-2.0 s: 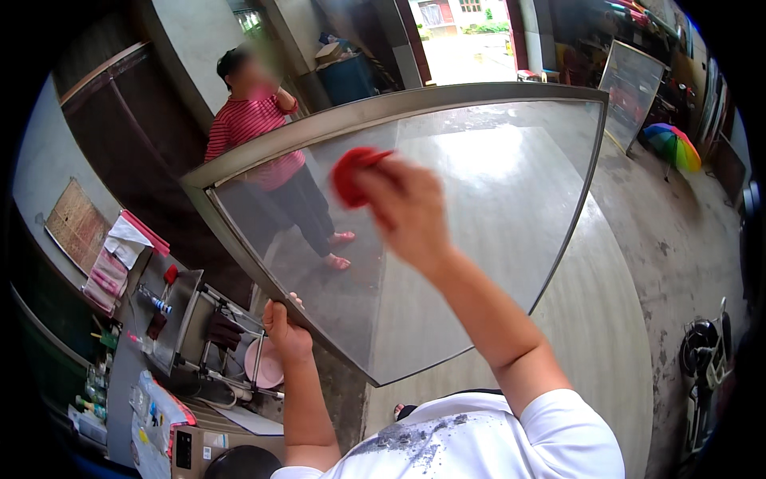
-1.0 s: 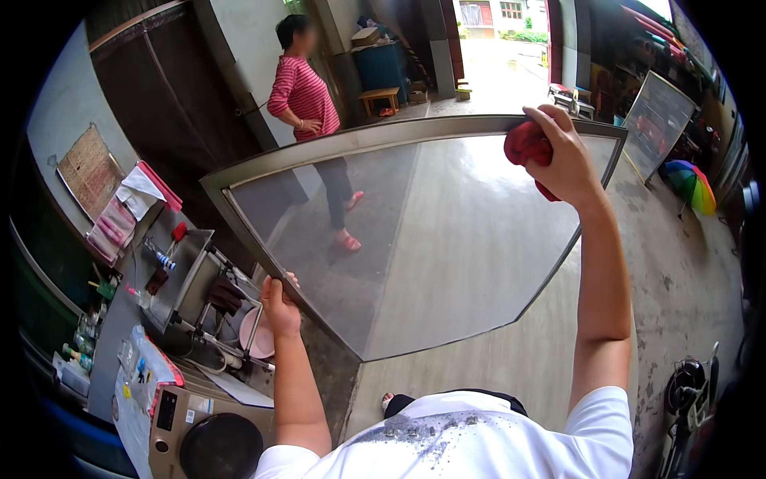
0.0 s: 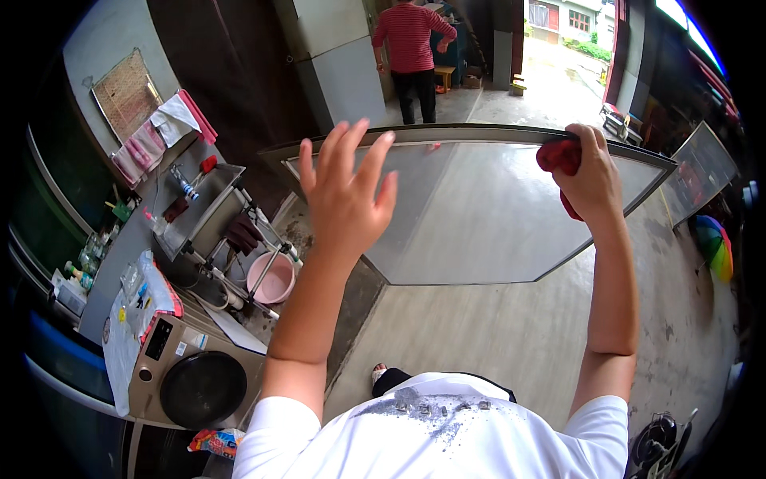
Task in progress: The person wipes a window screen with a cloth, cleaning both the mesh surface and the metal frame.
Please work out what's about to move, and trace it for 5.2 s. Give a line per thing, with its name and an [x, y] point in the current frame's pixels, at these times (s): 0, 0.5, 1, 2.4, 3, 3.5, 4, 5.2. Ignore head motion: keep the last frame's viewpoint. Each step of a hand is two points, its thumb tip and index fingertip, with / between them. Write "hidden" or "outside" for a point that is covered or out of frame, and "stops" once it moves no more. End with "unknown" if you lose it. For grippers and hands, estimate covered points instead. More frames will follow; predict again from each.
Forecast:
metal-framed window screen: [461, 206] [490, 205] [493, 215] [494, 236] [490, 230] [490, 236] [490, 235] [489, 245]
red cloth: [559, 163] [563, 163] [556, 168] [525, 186] [489, 224] [487, 220] [503, 219] [518, 222]
left hand: [387, 172]/[389, 139] [412, 145]/[423, 125] [412, 147]/[425, 126] [472, 178]/[497, 155] [461, 174]/[477, 151] [468, 183]/[479, 161] [467, 175]/[466, 160] [439, 174]/[432, 161]
right hand: [563, 166]/[571, 130] [570, 169]/[577, 130] [564, 177]/[570, 138] [533, 196]/[540, 160] [495, 239]/[493, 204] [497, 232]/[493, 204] [510, 236]/[508, 205] [528, 239]/[526, 210]

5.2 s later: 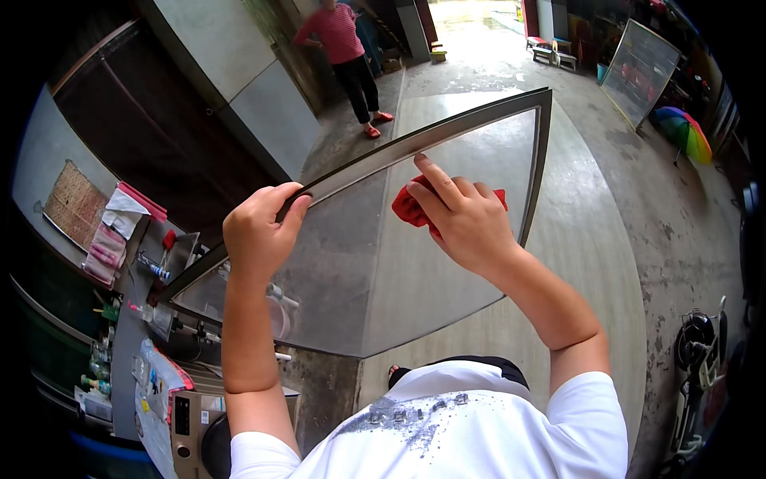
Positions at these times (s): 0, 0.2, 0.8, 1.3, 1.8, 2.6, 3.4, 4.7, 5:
metal-framed window screen: [385, 242] [384, 242] [385, 236] [393, 232] [392, 234] [402, 224] stops
red cloth: [416, 204] [414, 203] [415, 205] [432, 195] [433, 195] [450, 181] [457, 175] [455, 183] [453, 181]
left hand: [306, 196]/[295, 187] [304, 198]/[293, 189] [300, 200]/[290, 190] [296, 201]/[285, 192] [295, 205]/[284, 196] [291, 205]/[280, 196] [289, 208]/[278, 198] [296, 208]/[285, 198] [294, 206]/[285, 197]
right hand: [436, 216]/[417, 189] [436, 216]/[416, 189] [437, 216]/[416, 192] [454, 209]/[432, 182] [454, 204]/[438, 181] [472, 200]/[451, 170] [478, 191]/[457, 162] [474, 190]/[456, 172] [471, 189]/[456, 173]

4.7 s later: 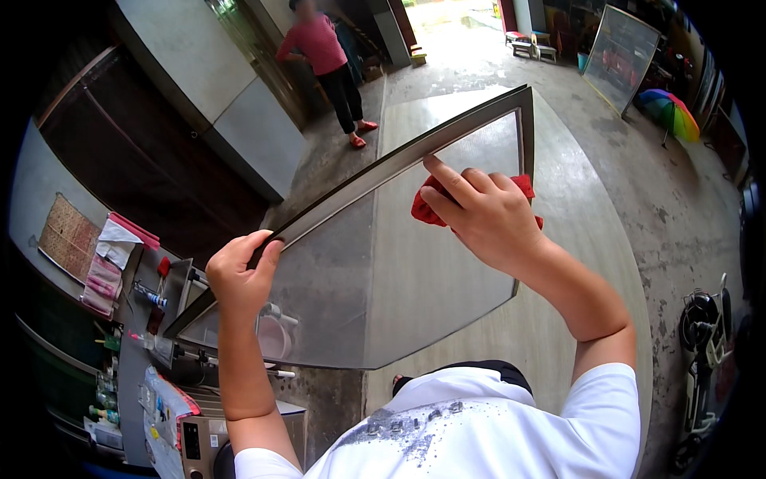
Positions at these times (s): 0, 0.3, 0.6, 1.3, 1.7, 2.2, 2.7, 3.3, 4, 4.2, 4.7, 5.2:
metal-framed window screen: [385, 249] [388, 244] [392, 233] [401, 239] [402, 238] [399, 235] [406, 225] [404, 214] [390, 208] [383, 202] [384, 180] [396, 173]
red cloth: [434, 202] [433, 200] [451, 184] [460, 186] [462, 186] [507, 133] [441, 142] [480, 111] [401, 181] [462, 161] [493, 178] [463, 171]
left hand: [277, 242]/[265, 233] [275, 240]/[265, 231] [269, 242]/[260, 234] [269, 250]/[259, 245] [269, 257]/[261, 249] [273, 235]/[265, 229] [269, 231]/[265, 226] [259, 239]/[256, 235] [250, 237]/[246, 234] [237, 247]/[233, 242] [222, 248]/[221, 243] [226, 247]/[225, 242]
right hand: [455, 207]/[435, 192] [453, 206]/[435, 192] [473, 198]/[450, 175] [482, 197]/[460, 174] [481, 192]/[468, 177] [508, 135]/[523, 101] [447, 164]/[445, 135] [484, 126]/[493, 92] [415, 199]/[405, 179] [464, 172]/[469, 147] [488, 166]/[503, 152] [462, 164]/[473, 146]

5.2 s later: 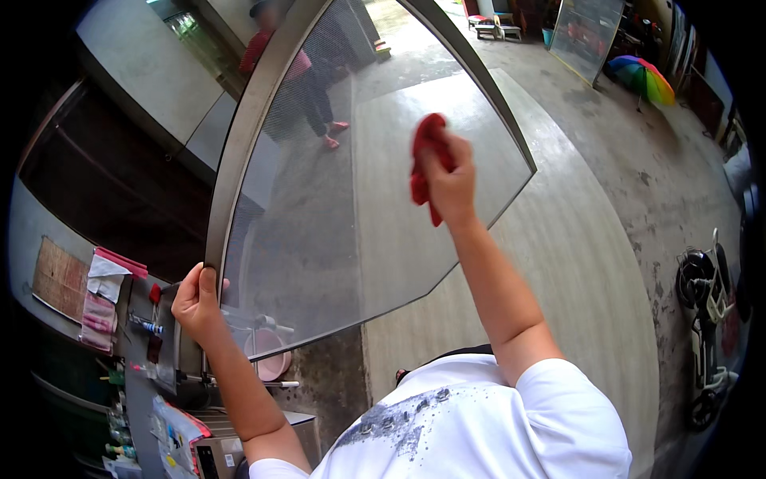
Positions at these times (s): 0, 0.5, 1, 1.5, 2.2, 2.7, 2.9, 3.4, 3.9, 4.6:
metal-framed window screen: [359, 170] [353, 171] [358, 175] [374, 185] [386, 221] [367, 221] [358, 224] [374, 229] [367, 236] [367, 245]
red cloth: [427, 158] [436, 159] [472, 161] [455, 125] [479, 144] [461, 146] [430, 147] [405, 155] [308, 268] [310, 268]
left hand: [203, 267]/[202, 262] [192, 279]/[191, 274] [193, 280]/[192, 274] [219, 276]/[216, 271] [236, 288]/[235, 285] [247, 307]/[248, 297] [233, 267]/[210, 240] [244, 185]/[261, 183] [244, 217]/[260, 217] [250, 233]/[263, 223]
right hand: [425, 152]/[434, 132] [437, 145]/[444, 127] [477, 139]/[480, 127] [452, 113]/[467, 94] [475, 133]/[487, 99] [438, 133]/[436, 110] [412, 139]/[407, 111] [399, 155]/[393, 122] [325, 271]/[282, 240] [329, 274]/[284, 237]

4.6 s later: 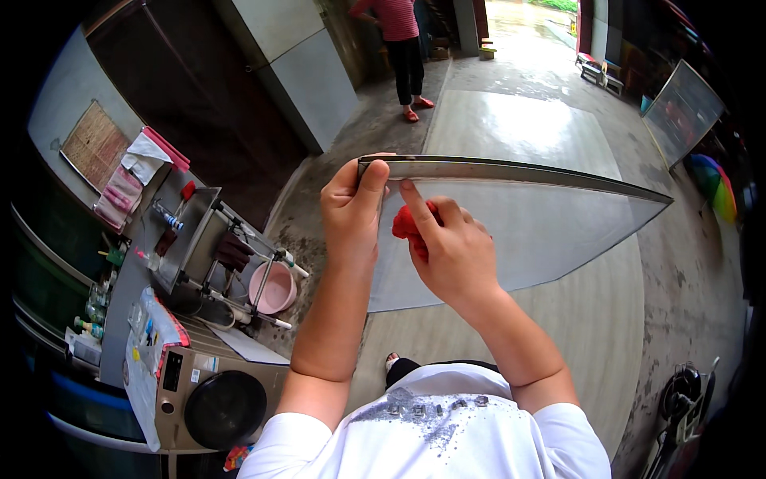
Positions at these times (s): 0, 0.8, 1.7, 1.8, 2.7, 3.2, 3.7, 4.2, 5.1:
metal-framed window screen: [491, 228] [480, 238] [492, 253] [494, 252] [465, 241] [479, 235] [483, 229] [479, 228] [478, 241]
red cloth: [410, 225] [410, 228] [429, 240] [431, 241] [425, 243] [438, 235] [448, 229] [456, 228] [468, 237]
left hand: [376, 162]/[387, 159] [367, 170]/[377, 164] [366, 176]/[374, 175] [369, 177]/[377, 175] [360, 193]/[366, 181] [359, 174]/[368, 171] [373, 173]/[381, 166] [353, 172]/[360, 166] [332, 181]/[344, 176]
right hand: [422, 238]/[404, 183] [420, 242]/[400, 192] [436, 258]/[423, 208] [438, 258]/[425, 209] [434, 258]/[419, 212] [445, 251]/[440, 202] [457, 244]/[451, 193] [463, 243]/[457, 194] [473, 250]/[469, 201]

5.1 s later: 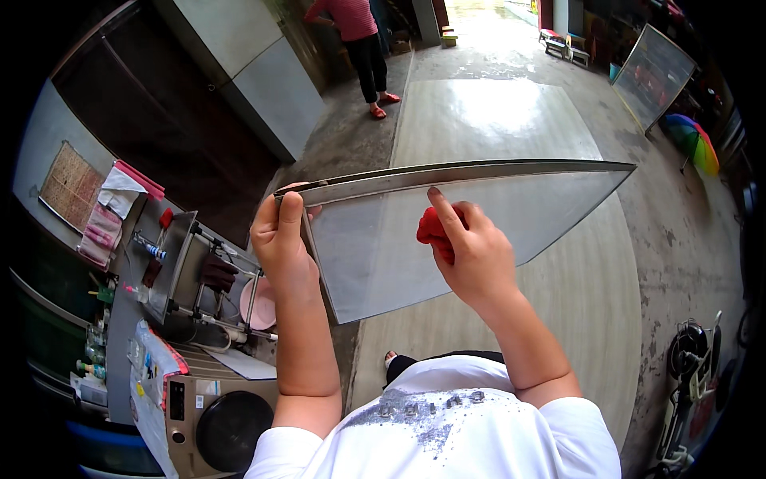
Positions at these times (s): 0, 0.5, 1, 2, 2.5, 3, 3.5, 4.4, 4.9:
metal-framed window screen: [443, 234] [443, 237] [442, 232] [437, 222] [434, 225] [431, 229] [398, 226] [415, 230] [386, 208]
red cloth: [434, 230] [433, 232] [433, 225] [440, 220] [445, 221] [448, 227] [457, 196] [364, 176] [531, 154]
left hand: [286, 194]/[298, 186] [274, 197]/[286, 190] [273, 203]/[288, 192] [266, 200]/[279, 191] [249, 206]/[262, 195] [233, 227]/[249, 212] [251, 203]/[258, 192] [306, 185]/[312, 177] [206, 187]/[221, 176]
right hand: [443, 242]/[429, 193] [441, 247]/[427, 194] [442, 240]/[429, 189] [449, 232]/[438, 182] [452, 236]/[445, 184] [455, 240]/[450, 188] [456, 206]/[469, 145] [382, 197]/[353, 162] [532, 175]/[519, 137]

